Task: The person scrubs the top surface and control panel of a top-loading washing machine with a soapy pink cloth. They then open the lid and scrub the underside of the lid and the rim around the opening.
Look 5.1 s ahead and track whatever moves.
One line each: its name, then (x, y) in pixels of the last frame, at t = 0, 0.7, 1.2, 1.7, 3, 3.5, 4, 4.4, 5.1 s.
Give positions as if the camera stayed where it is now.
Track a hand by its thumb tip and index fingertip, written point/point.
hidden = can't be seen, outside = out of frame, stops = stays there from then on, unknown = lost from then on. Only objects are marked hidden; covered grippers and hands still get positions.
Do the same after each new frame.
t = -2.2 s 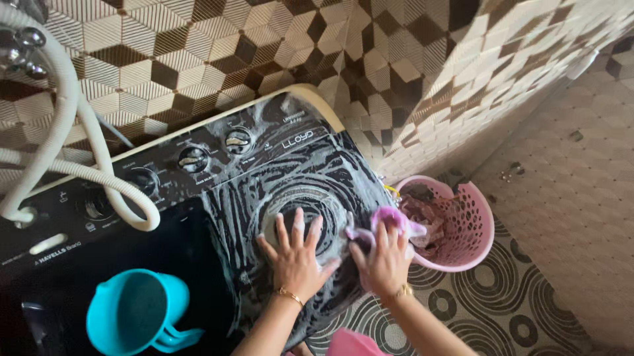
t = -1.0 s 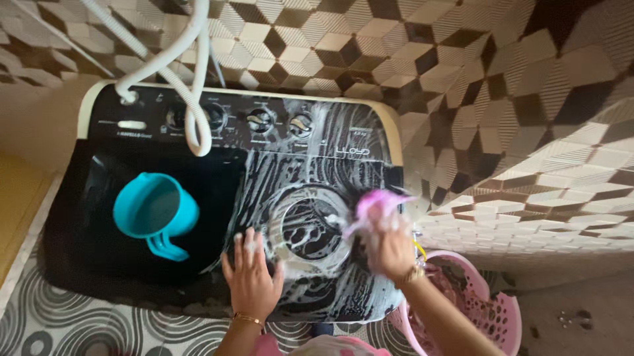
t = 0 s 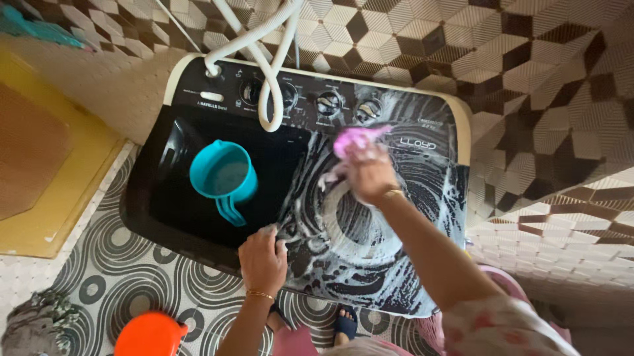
soapy pink cloth: (355, 144) (294, 170) (344, 154) (367, 147) (437, 158) (382, 101) (441, 179) (436, 99) (389, 247)
left hand: (281, 240)/(274, 225) (279, 240)/(267, 218) (322, 231)/(315, 199) (319, 227)/(315, 198) (380, 245)/(366, 195) (376, 236)/(366, 188) (377, 229)/(365, 188) (377, 228)/(364, 188) (368, 230)/(360, 187)
right hand: (344, 168)/(348, 150) (311, 194)/(286, 183) (341, 176)/(341, 159) (369, 164)/(364, 154) (425, 173)/(434, 149) (382, 107)/(378, 108) (425, 188)/(439, 176) (407, 110)/(435, 93) (389, 236)/(391, 231)

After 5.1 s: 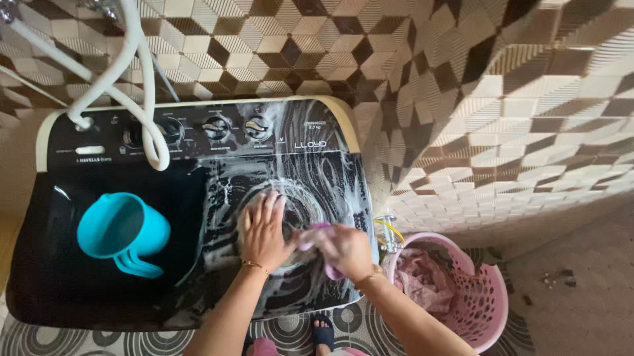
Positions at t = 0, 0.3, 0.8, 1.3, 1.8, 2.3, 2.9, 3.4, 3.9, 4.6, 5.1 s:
soapy pink cloth: (323, 243) (341, 220) (312, 120) (310, 119) (270, 110) (239, 130) (226, 124) (228, 120) (258, 142) (243, 160) (240, 147)
left hand: (299, 232)/(280, 193) (297, 227)/(282, 197) (296, 224)/(279, 193) (298, 217)/(272, 186) (269, 192)/(243, 164) (238, 142)/(214, 132) (243, 147)/(226, 138) (240, 147)/(222, 135) (227, 151)/(216, 130) (226, 177)/(213, 156) (231, 185)/(221, 161)
right hand: (319, 233)/(322, 227) (343, 225)/(346, 205) (312, 132)/(321, 109) (307, 131)/(320, 114) (271, 111)/(272, 104) (233, 130)/(230, 129) (226, 132)/(217, 128) (232, 126)/(227, 113) (249, 159)/(255, 146) (249, 181)/(243, 166) (249, 161)/(240, 149)

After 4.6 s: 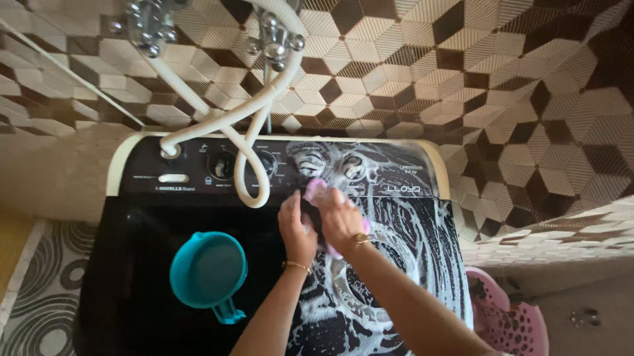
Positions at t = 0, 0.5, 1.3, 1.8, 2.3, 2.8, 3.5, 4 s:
soapy pink cloth: (319, 194) (325, 183) (292, 169) (291, 163) (318, 178) (310, 158) (318, 172) (310, 165)
left hand: (306, 214)/(298, 191) (312, 223)/(305, 197) (302, 217)/(287, 206) (287, 229)/(279, 209) (330, 222)/(316, 193) (330, 222)/(315, 194) (330, 222)/(317, 193) (329, 221)/(317, 189)
right hand: (326, 217)/(319, 200) (337, 201)/(324, 184) (289, 191)/(289, 176) (293, 185)/(295, 180) (333, 191)/(323, 176) (314, 169)/(300, 158) (304, 163)/(304, 155) (313, 167)/(310, 162)

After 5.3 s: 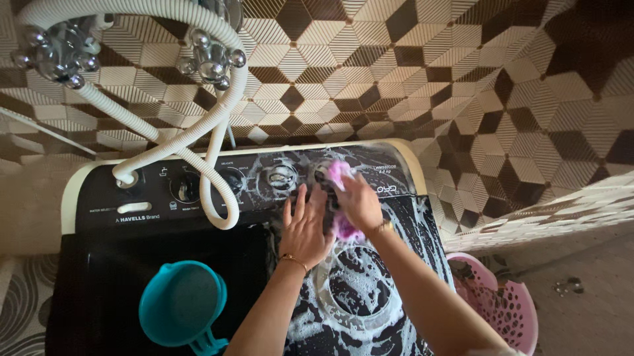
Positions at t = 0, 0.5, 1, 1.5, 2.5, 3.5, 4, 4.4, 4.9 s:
soapy pink cloth: (342, 193) (332, 184) (331, 185) (346, 200) (339, 195) (325, 162) (414, 153) (336, 224) (341, 210)
left hand: (333, 226)/(322, 192) (332, 220)/(323, 190) (329, 229)/(321, 194) (332, 219)/(317, 187) (321, 229)/(313, 191) (318, 219)/(316, 187) (320, 218)/(316, 189) (321, 237)/(314, 205) (307, 276)/(298, 246)
right hand: (335, 183)/(342, 174) (328, 180)/(331, 170) (324, 184)/(332, 175) (337, 187)/(344, 177) (333, 197)/(336, 182) (329, 167)/(329, 148) (387, 157)/(411, 141) (329, 237)/(338, 203) (333, 206)/(339, 197)

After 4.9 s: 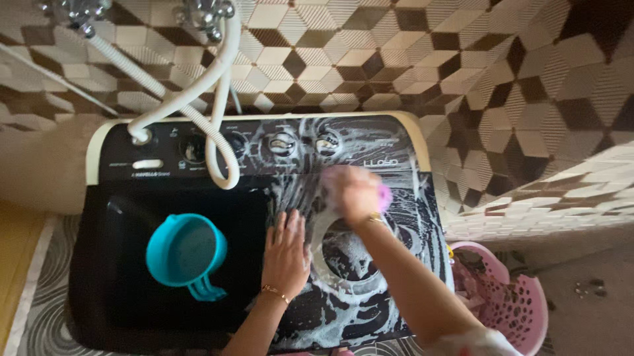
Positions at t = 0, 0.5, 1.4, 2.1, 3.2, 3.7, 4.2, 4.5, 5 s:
soapy pink cloth: (347, 186) (343, 163) (373, 201) (288, 170) (303, 289) (274, 294) (302, 296) (318, 298) (388, 315)
left hand: (308, 245)/(300, 216) (304, 246)/(294, 220) (292, 267)/(291, 255) (285, 275)/(263, 246) (286, 289)/(274, 261) (261, 323)/(247, 298) (292, 320)/(286, 291) (299, 330)/(298, 295) (363, 321)/(375, 297)
right hand: (339, 182)/(345, 173) (354, 179)/(353, 167) (364, 213)/(372, 205) (286, 192)/(281, 176) (284, 332)/(279, 295) (273, 330)/(261, 317) (301, 333)/(297, 320) (306, 336)/(299, 322) (377, 347)/(370, 332)

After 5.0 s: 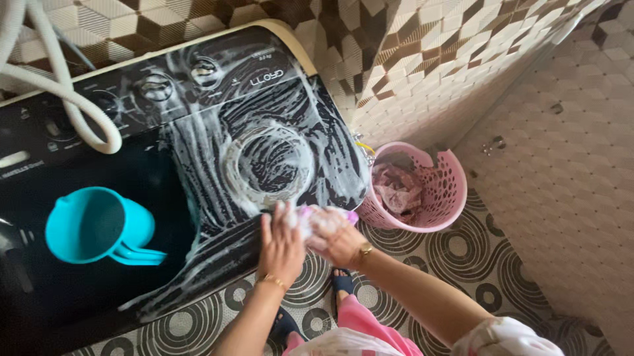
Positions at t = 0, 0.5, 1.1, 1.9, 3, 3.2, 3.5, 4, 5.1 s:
soapy pink cloth: (317, 220) (293, 231) (350, 189) (315, 166) (299, 144) (300, 146) (299, 145) (300, 147) (344, 218)
left hand: (298, 235)/(300, 208) (272, 249)/(281, 221) (335, 204)/(332, 174) (292, 208)/(258, 182) (289, 198)/(257, 173) (289, 197)/(258, 173) (288, 197)/(257, 174) (287, 198)/(257, 174) (306, 259)/(283, 221)
right hand: (315, 249)/(305, 239) (297, 260)/(280, 250) (353, 212)/(339, 200) (308, 188)/(305, 155) (296, 142)/(301, 137) (301, 148)/(306, 144) (300, 147)/(304, 140) (303, 146)/(303, 138) (349, 201)/(354, 191)

